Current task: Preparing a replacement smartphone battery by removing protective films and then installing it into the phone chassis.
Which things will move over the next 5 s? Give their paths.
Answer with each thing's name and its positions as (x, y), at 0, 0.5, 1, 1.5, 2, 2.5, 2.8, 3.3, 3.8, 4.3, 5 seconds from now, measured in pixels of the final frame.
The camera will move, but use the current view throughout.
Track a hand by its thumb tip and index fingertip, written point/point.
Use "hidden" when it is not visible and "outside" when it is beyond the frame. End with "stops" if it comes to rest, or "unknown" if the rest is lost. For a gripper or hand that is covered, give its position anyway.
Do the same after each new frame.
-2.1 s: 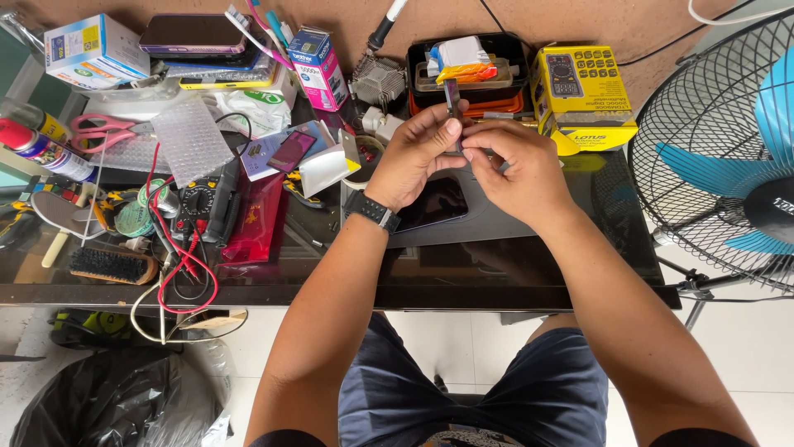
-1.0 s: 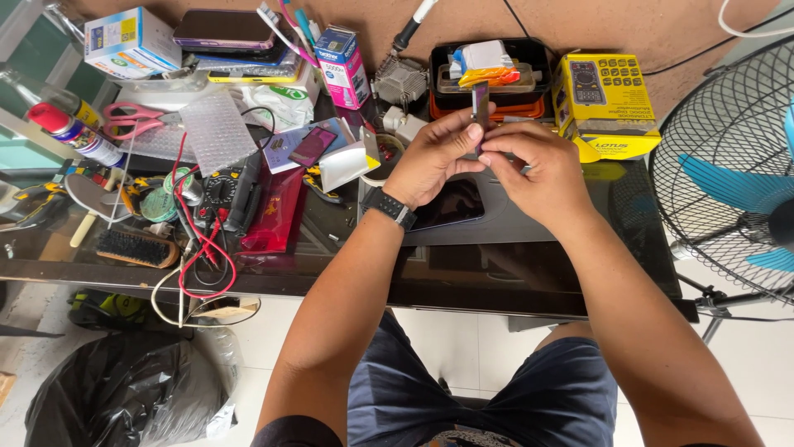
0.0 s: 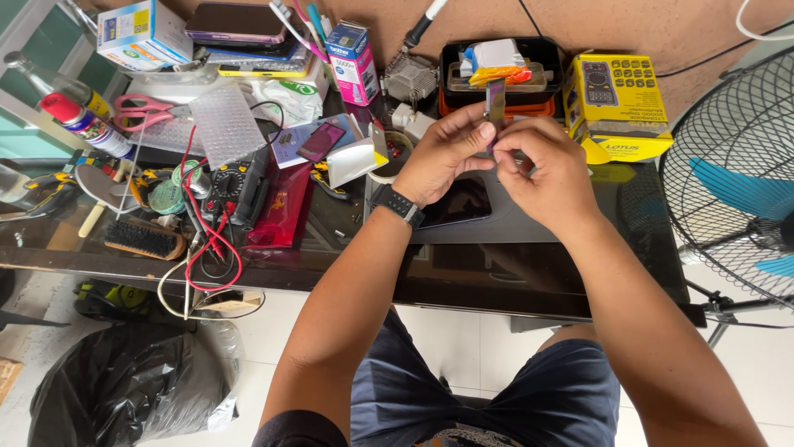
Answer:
left hand: (495, 124)/(499, 102) (493, 126)/(503, 116) (491, 126)/(502, 129) (488, 124)/(502, 114) (496, 129)/(508, 112) (489, 133)/(499, 108) (482, 131)/(496, 110) (480, 129)/(495, 111) (480, 127)/(496, 110) (481, 124)/(498, 107) (486, 152)/(498, 110)
right hand: (503, 146)/(497, 147) (509, 145)/(503, 150) (516, 146)/(510, 148) (506, 147)/(506, 141) (506, 140)/(508, 138) (516, 138)/(514, 135) (515, 139)/(513, 135) (523, 136)/(520, 133) stops

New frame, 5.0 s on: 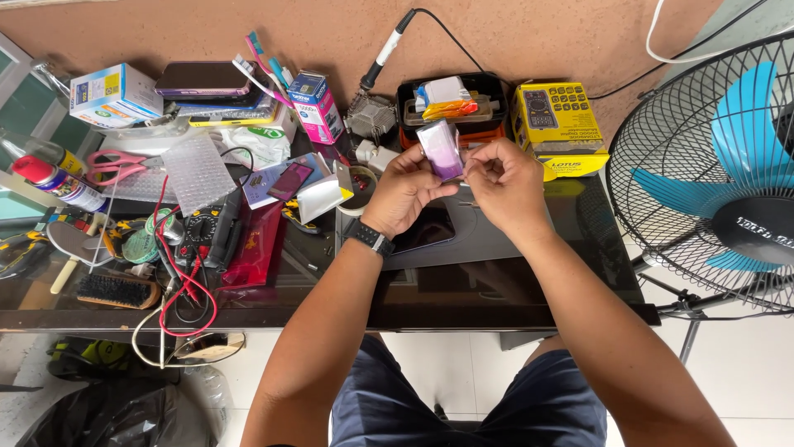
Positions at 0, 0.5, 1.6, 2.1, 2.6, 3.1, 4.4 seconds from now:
left hand: (443, 181)/(449, 143) (441, 179)/(449, 145) (440, 182)/(451, 145) (442, 181)/(452, 144) (445, 181)/(454, 143) (443, 158)/(448, 140) (452, 159)/(458, 143)

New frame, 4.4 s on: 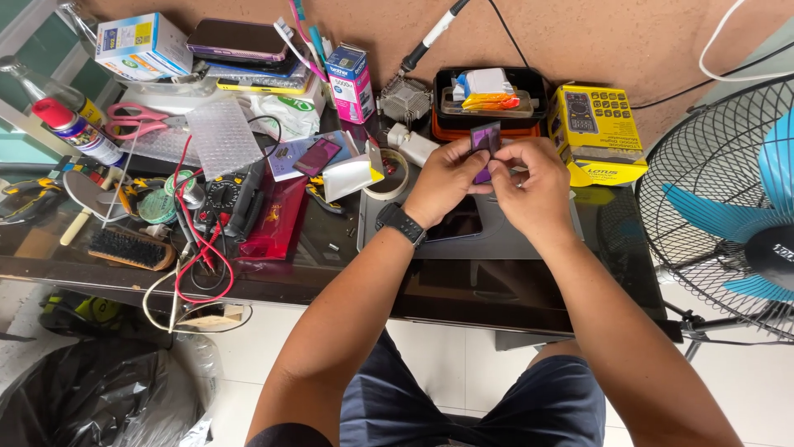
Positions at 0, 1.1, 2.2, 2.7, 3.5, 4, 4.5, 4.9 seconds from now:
left hand: (489, 152)/(496, 137) (479, 165)/(494, 135) (478, 172)/(493, 127) (483, 173)/(493, 128) (485, 171)/(490, 128) (485, 164)/(485, 131) (482, 155)/(487, 135) (478, 157)/(488, 134)
right hand: (498, 162)/(499, 153) (509, 158)/(509, 153) (512, 155)/(512, 150) stops

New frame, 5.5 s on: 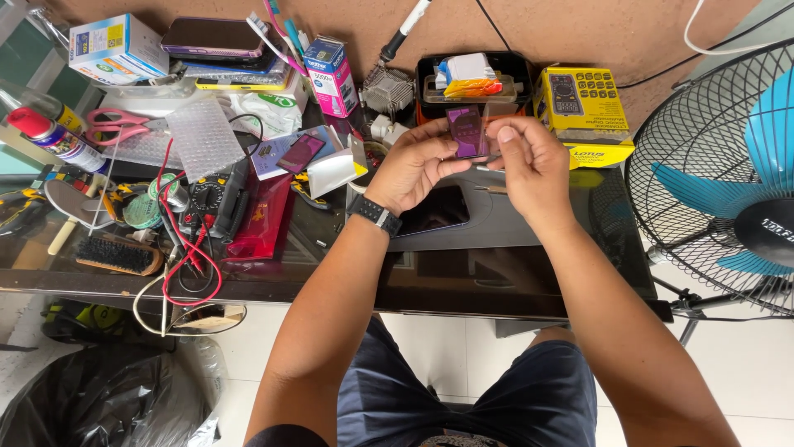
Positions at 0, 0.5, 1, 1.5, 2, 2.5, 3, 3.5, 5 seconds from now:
left hand: (459, 145)/(469, 120) (460, 146)/(472, 124) (459, 150)/(466, 107) (461, 145)/(463, 110) (452, 134)/(457, 128) (459, 129)/(456, 100) (461, 138)/(459, 105) (463, 144)/(466, 116) (460, 139)/(465, 122)
right hand: (507, 130)/(493, 126) (509, 127)/(494, 127) (494, 142)/(500, 119) (488, 144)/(515, 95) (485, 144)/(480, 130) (486, 145)/(480, 132) (483, 148)/(479, 134) (467, 155)/(480, 133) (477, 151)/(480, 146)

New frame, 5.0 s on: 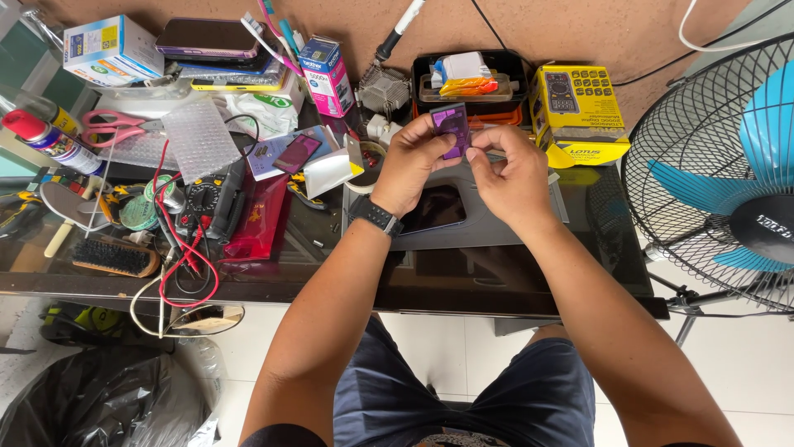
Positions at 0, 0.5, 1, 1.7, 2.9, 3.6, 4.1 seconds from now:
purple smartphone battery: (452, 132) (451, 131) (446, 129) (444, 126) (383, 92) (424, 107) (447, 131)
left hand: (456, 137)/(460, 121) (455, 136)/(459, 119) (454, 133)/(455, 117) (450, 129)/(452, 114) (385, 97)/(381, 86) (431, 114)/(428, 93) (443, 137)/(451, 120)
right hand: (472, 149)/(475, 145) (471, 150)/(475, 144) (474, 148)/(477, 142) (484, 141)/(484, 136) (431, 111)/(431, 94) (458, 104)/(447, 107) (467, 132)/(457, 132)

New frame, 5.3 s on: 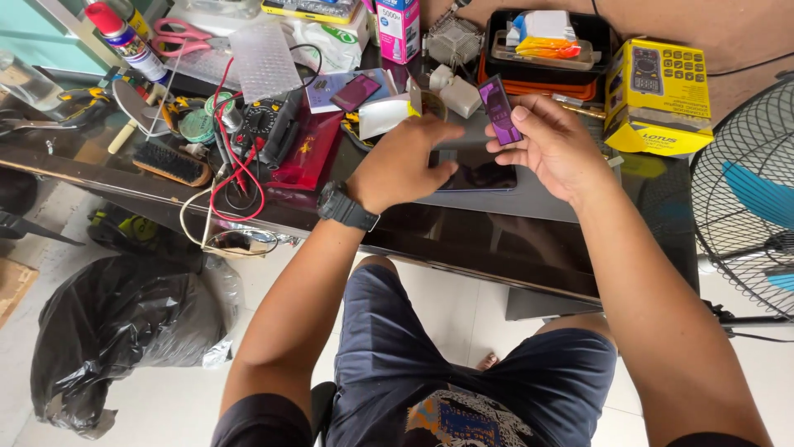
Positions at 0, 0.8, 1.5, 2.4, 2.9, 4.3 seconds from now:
purple smartphone battery: (500, 110) (553, 131) (576, 141) (580, 150) (588, 144) (588, 142)
black smartphone: (471, 170) (488, 174) (513, 181) stops
left hand: (450, 162)/(467, 131) (468, 197)/(491, 141) (490, 202)/(516, 155) (471, 196)/(499, 142) (466, 199)/(497, 153) (474, 178)/(488, 149)
right hand: (515, 111)/(501, 111) (567, 130)/(557, 126) (593, 143)/(580, 141) (585, 162)/(584, 145) (602, 159)/(590, 153) (602, 154)/(594, 151)

